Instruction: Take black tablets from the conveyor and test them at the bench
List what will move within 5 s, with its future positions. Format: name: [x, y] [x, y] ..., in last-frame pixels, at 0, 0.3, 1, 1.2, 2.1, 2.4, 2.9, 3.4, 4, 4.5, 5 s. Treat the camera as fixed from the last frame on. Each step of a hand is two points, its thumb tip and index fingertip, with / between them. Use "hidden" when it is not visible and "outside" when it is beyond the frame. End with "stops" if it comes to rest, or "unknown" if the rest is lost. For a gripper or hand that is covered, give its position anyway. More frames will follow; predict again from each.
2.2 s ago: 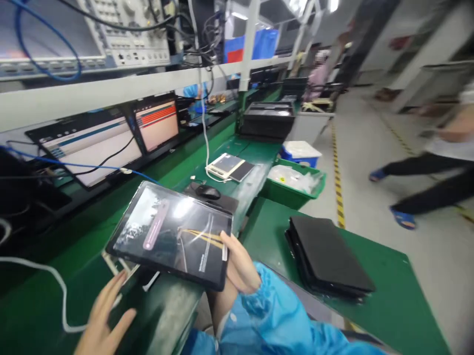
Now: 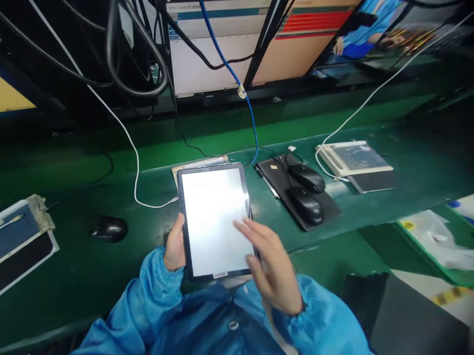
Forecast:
black tablet with road wallpaper: [216, 221] [209, 211] [218, 239] [203, 227] stops
left hand: [184, 213]/[208, 212] [173, 214]/[192, 207] [161, 242]/[193, 225] [157, 241]/[184, 222] [151, 242]/[181, 218] [151, 242]/[182, 219] [150, 243]/[180, 220] [151, 244]/[177, 219] [149, 246]/[176, 221] [153, 246]/[178, 221] [154, 245]/[178, 222]
right hand: [246, 254]/[235, 230] [200, 248]/[191, 221] [258, 210]/[247, 204] [211, 279]/[199, 263] [243, 234]/[238, 206] [225, 268]/[214, 245] [231, 231]/[220, 213] [214, 257]/[202, 240] [251, 267]/[239, 264] [259, 263]/[248, 258] [264, 254]/[255, 247]

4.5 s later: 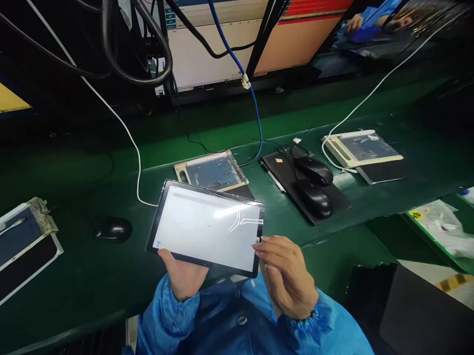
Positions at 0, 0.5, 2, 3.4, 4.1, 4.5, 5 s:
left hand: [158, 247]/[183, 220] [159, 245]/[183, 221] [167, 249]/[185, 225] [165, 244]/[190, 224] [165, 245]/[187, 221] [166, 244]/[192, 225] [167, 243]/[189, 222]
right hand: [271, 262]/[259, 257] [275, 252]/[266, 245] [195, 215]/[181, 206] [223, 288]/[209, 263] [260, 243]/[252, 213] [235, 295]/[218, 262] [269, 214]/[262, 193]

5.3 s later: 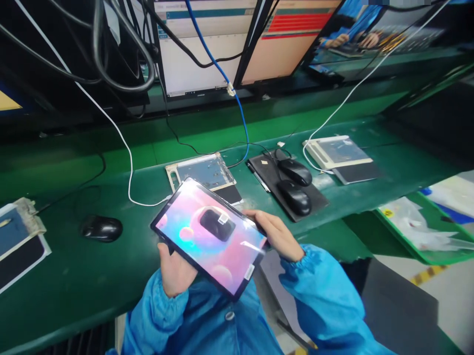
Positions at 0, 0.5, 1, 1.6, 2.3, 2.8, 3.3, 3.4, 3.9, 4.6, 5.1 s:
black tablet with road wallpaper: [211, 237] [209, 241] [208, 238] [210, 240] [209, 241] [210, 239] [210, 240] [209, 240] [208, 239] [209, 238] [200, 230]
left hand: [159, 242]/[189, 226] [168, 238]/[198, 233] [174, 239]/[194, 238] [179, 236]/[198, 232] [178, 233]/[204, 229] [177, 234]/[198, 230] [175, 234]/[203, 231] [175, 234]/[203, 230] [175, 233]/[206, 229] [174, 233]/[206, 233] [160, 239]/[187, 226]
right hand: [254, 213]/[238, 216] [248, 244]/[238, 238] [180, 302]/[175, 260] [194, 286]/[189, 254] [243, 250]/[238, 230] [194, 283]/[186, 256] [251, 247]/[250, 225] [245, 248]/[245, 225] [225, 237]/[226, 216] [242, 238]/[237, 218] [262, 236]/[242, 237]

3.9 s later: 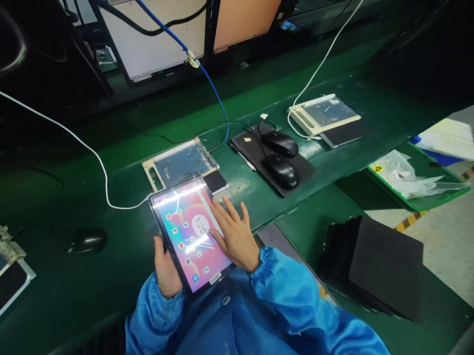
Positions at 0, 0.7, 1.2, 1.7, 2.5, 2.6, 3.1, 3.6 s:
black tablet with road wallpaper: [193, 235] [194, 233] [182, 227] [194, 220] [201, 220] [199, 221] [187, 224] [186, 227]
left hand: [158, 235]/[189, 225] [157, 235]/[190, 229] [144, 244]/[168, 226] [174, 253]/[174, 225] [182, 261]/[193, 230] [180, 265]/[195, 231] [174, 261]/[195, 233] [176, 267]/[201, 239]
right hand: [210, 229]/[208, 207] [225, 228]/[218, 208] [244, 223]/[227, 226] [249, 205]/[238, 203] [266, 198]/[244, 197] [264, 195]/[243, 194] [242, 234]/[234, 203] [202, 260]/[187, 227]

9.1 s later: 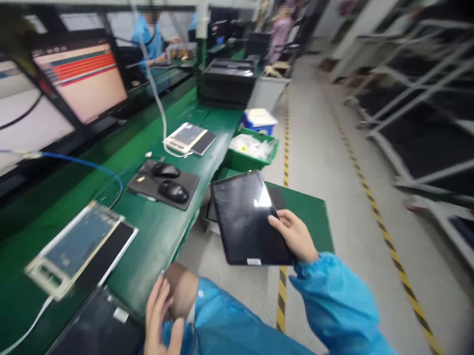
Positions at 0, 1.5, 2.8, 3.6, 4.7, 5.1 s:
black tablet with mountain wallpaper: [250, 220] [115, 338] outside outside outside outside
right hand: [262, 214]/[267, 218] [113, 290]/[119, 254] [120, 306]/[115, 270] outside outside outside

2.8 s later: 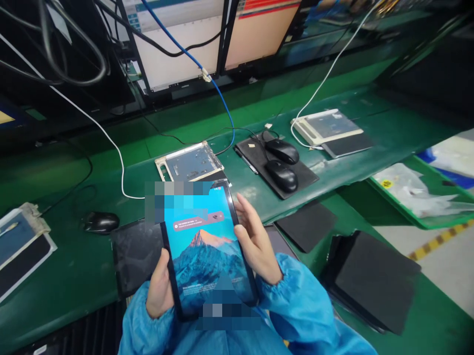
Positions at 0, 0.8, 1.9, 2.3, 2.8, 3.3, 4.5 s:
black tablet with mountain wallpaper: [207, 250] [189, 241] [189, 248] [190, 246] [189, 243] [189, 242] [192, 245]
left hand: [165, 247]/[189, 238] [161, 238]/[188, 236] [158, 244]/[183, 238] [162, 243]/[179, 237] stops
right hand: [237, 224]/[239, 196] [223, 331]/[203, 304] [244, 320]/[222, 287] [233, 263]/[219, 251] [224, 263]/[225, 228] [227, 265]/[227, 230] [227, 241]/[223, 219]

